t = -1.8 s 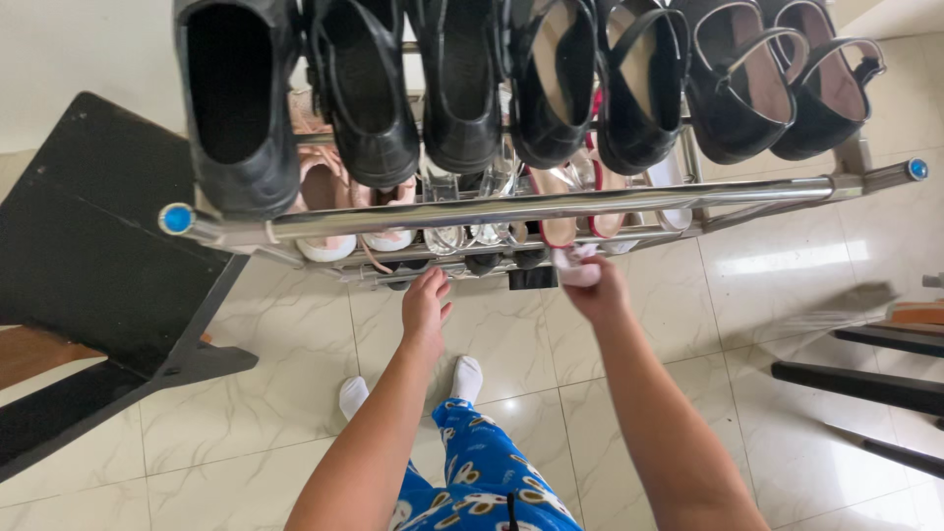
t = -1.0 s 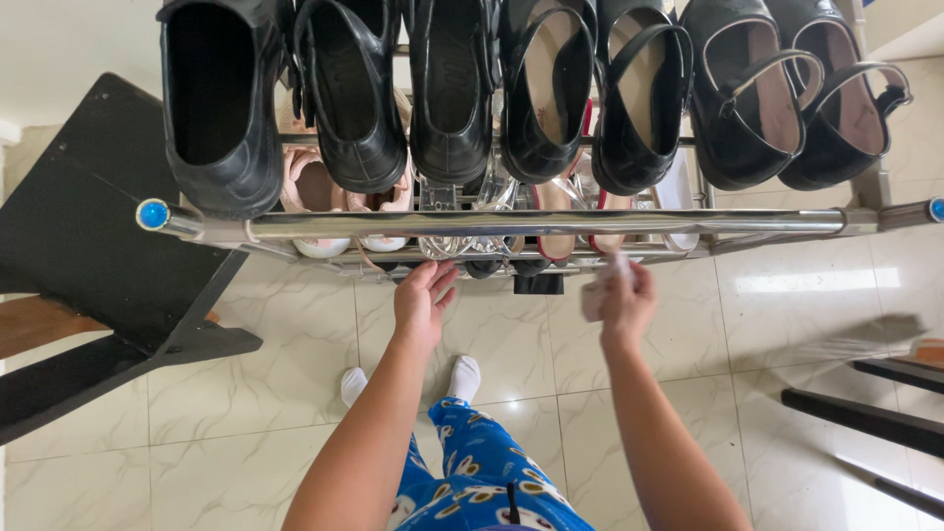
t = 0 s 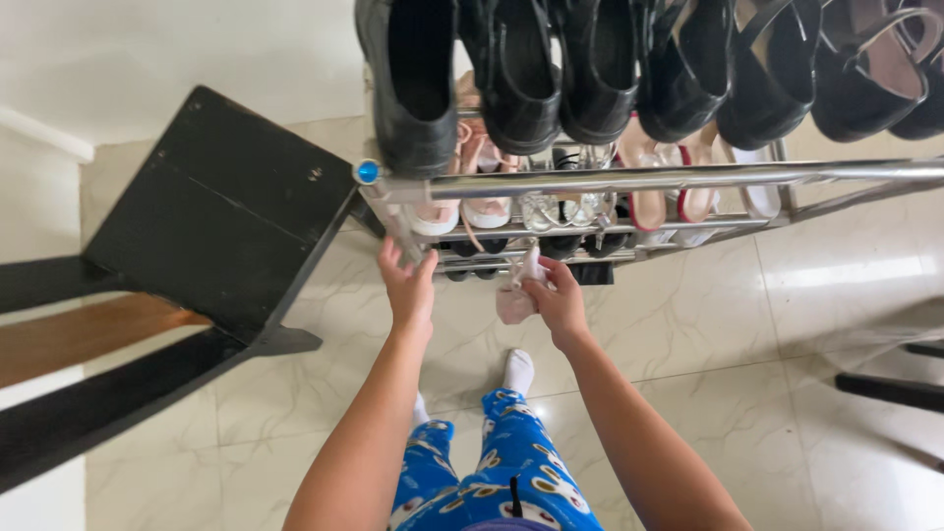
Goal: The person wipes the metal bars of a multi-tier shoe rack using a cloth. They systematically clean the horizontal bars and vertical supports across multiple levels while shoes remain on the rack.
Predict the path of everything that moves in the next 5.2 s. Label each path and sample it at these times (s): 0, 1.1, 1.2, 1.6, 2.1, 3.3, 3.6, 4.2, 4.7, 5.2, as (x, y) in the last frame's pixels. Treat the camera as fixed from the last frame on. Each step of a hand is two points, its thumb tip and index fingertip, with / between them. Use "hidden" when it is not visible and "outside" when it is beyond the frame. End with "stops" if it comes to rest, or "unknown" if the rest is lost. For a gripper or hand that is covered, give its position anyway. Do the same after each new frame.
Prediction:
pale pink cloth: (519, 289) (492, 209) (494, 204) (578, 202) (563, 214) (582, 201) (593, 216) (508, 201) (511, 213) (530, 219)
left hand: (432, 251)/(398, 239) (475, 205)/(466, 194) (476, 197)/(465, 189) (483, 166)/(473, 160) (508, 182)/(497, 163) (524, 204)/(527, 168) (493, 201)/(471, 174) (490, 199)/(483, 196) (487, 200)/(478, 199) (473, 212)/(459, 201)
right hand: (529, 285)/(538, 263) (490, 239)/(478, 210) (495, 235)/(482, 208) (568, 219)/(573, 198) (570, 212)/(603, 197) (574, 213)/(589, 199) (584, 229)/(598, 216) (504, 220)/(508, 201) (508, 231)/(508, 212) (528, 232)/(528, 214)

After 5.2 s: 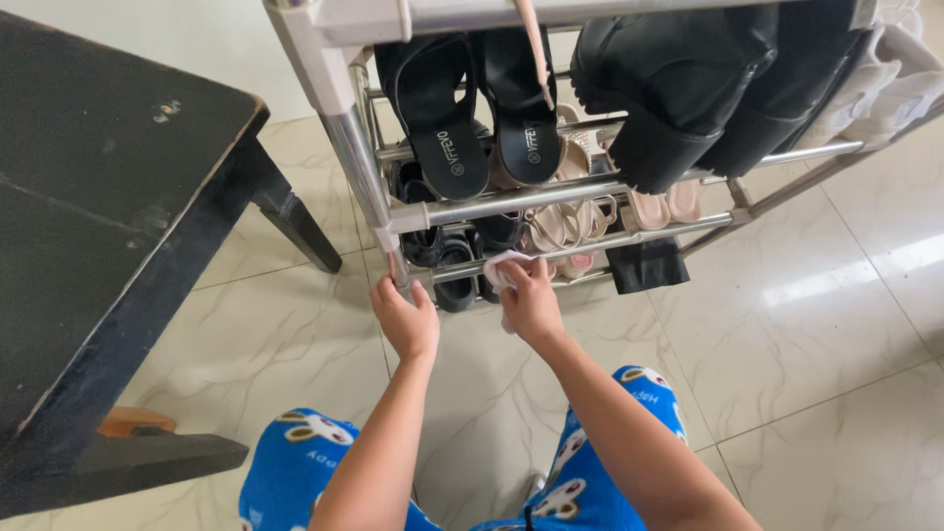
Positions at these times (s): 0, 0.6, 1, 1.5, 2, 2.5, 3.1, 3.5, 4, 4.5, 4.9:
pale pink cloth: (504, 271) (485, 318) (423, 369) outside (915, 414) outside outside outside outside outside outside
metal shoe rack with shoes: (583, 140) (583, 140) (583, 140) (583, 140) (583, 140) (583, 140) (521, 245) (616, 296) outside hidden hidden
left hand: (416, 283)/(390, 273) (444, 302)/(430, 304) (365, 320)/(388, 336) (351, 491)/(402, 448) outside outside outside outside outside outside outside
right hand: (508, 290)/(500, 265) (483, 315)/(480, 288) (420, 375)/(415, 331) outside/(415, 512) outside outside outside outside outside outside outside

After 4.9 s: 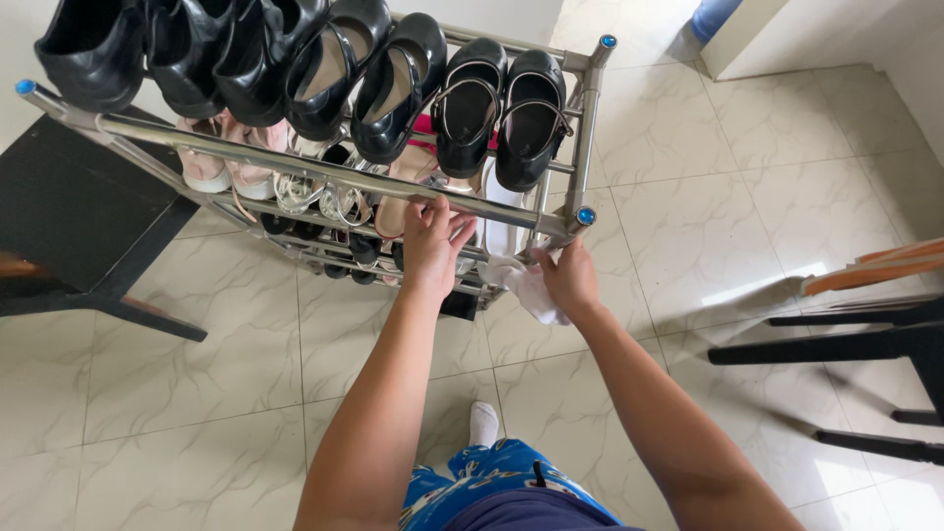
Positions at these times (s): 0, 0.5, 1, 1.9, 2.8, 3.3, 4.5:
pale pink cloth: (525, 286) (563, 324) (569, 294) (607, 239) (596, 360) (562, 470) (604, 317)
metal shoe rack with shoes: (354, 177) (360, 178) (360, 178) (423, 252) (455, 312) (393, 337) (403, 289)
left hand: (442, 198)/(440, 195) (434, 185)/(434, 184) (426, 211)/(427, 210) (568, 362)/(547, 332) (430, 484)/(454, 436) outside/(302, 473) (479, 481)/(461, 434)
right hand: (535, 252)/(561, 234) (577, 295)/(569, 286) (596, 275)/(589, 265) (640, 175)/(601, 169) (591, 315)/(580, 282) (534, 447)/(535, 412) (605, 299)/(596, 259)

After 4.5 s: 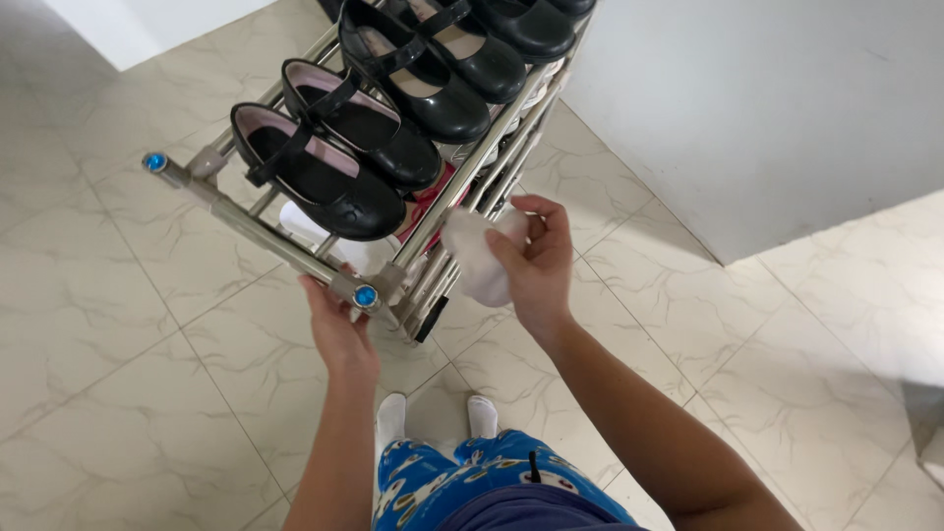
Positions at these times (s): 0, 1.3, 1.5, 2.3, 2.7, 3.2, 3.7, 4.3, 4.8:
pale pink cloth: (484, 254) (491, 167) (519, 147) (526, 126) (547, 99) (591, 25) (602, 30) (604, 34) (581, 107)
metal shoe rack with shoes: (406, 155) (449, 139) stops
left hand: (303, 283)/(335, 264) (383, 248)/(347, 231) (474, 199)/(433, 163) (509, 196)/(479, 175) (529, 182)/(503, 162) (599, 58)/(591, 42) (592, 28)/(591, 4) (575, 101)/(566, 93) (537, 191)/(519, 188)
right hand: (494, 239)/(518, 207) (466, 179)/(479, 156) (505, 144)/(523, 125) (540, 108)/(542, 103) (555, 83)/(562, 74) (595, 9)/outside (605, 32)/(605, 6) (605, 26)/(608, 7) (579, 92)/(582, 72)

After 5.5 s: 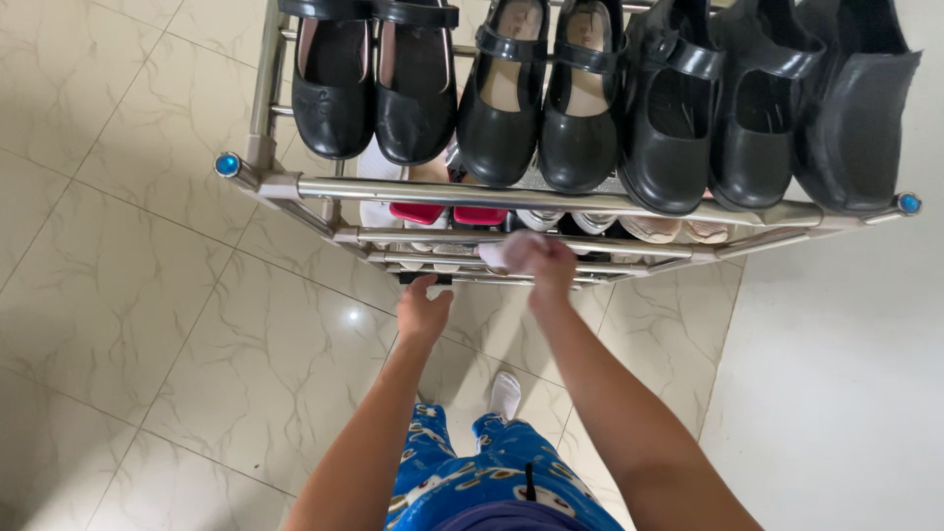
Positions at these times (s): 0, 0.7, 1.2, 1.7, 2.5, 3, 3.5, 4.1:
pale pink cloth: (516, 252) (542, 255) (540, 253) (389, 241) (407, 238) (469, 237) (578, 244) (669, 244)
left hand: (448, 292)/(431, 275) (522, 269)/(501, 257) (547, 252)/(538, 252) (385, 233)/(383, 234) (390, 223)/(401, 224) (401, 221)/(408, 226) (382, 235)/(384, 228) (490, 235)/(487, 224)
right hand: (529, 252)/(533, 246) (573, 245)/(581, 246) (578, 257)/(584, 251) (580, 253)/(577, 245) (524, 231)/(515, 232) (467, 245)/(481, 232) (584, 241)/(583, 227) (678, 245)/(676, 237)

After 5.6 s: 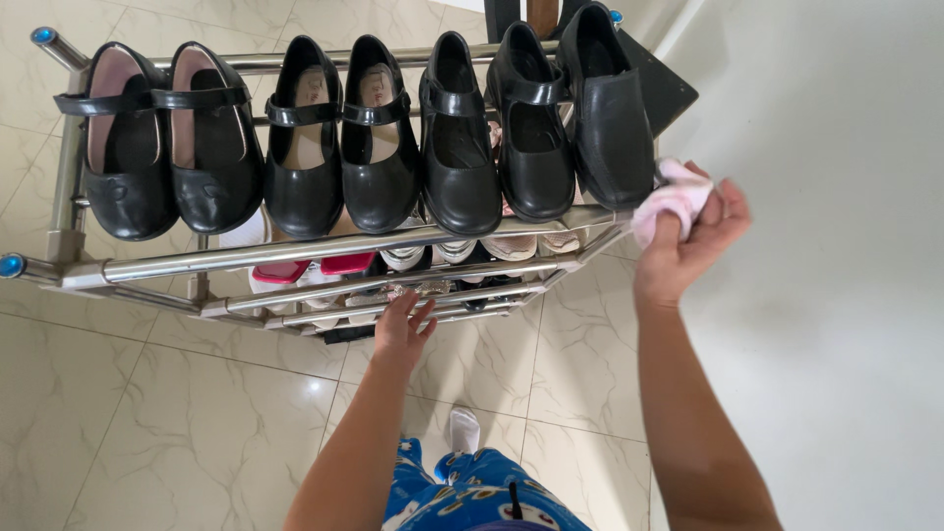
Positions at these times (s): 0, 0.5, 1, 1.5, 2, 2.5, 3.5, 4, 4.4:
pale pink cloth: (671, 202) (609, 238) (591, 230) (546, 242) (552, 252) (618, 242) (607, 236) (489, 281) (344, 321)
left hand: (408, 294)/(409, 291) (486, 247)/(483, 226) (499, 230)/(491, 216) (503, 227)/(498, 212) (506, 219)/(500, 207) (519, 208)/(512, 199) (500, 229)/(486, 208) (327, 324)/(321, 300) (312, 332)/(303, 322)
right hand: (675, 217)/(729, 190) (601, 250)/(630, 228) (585, 256)/(590, 209) (542, 274)/(542, 238) (560, 271)/(555, 239) (612, 246)/(639, 223) (602, 232)/(633, 217) (501, 273)/(503, 264) (342, 313)/(340, 299)

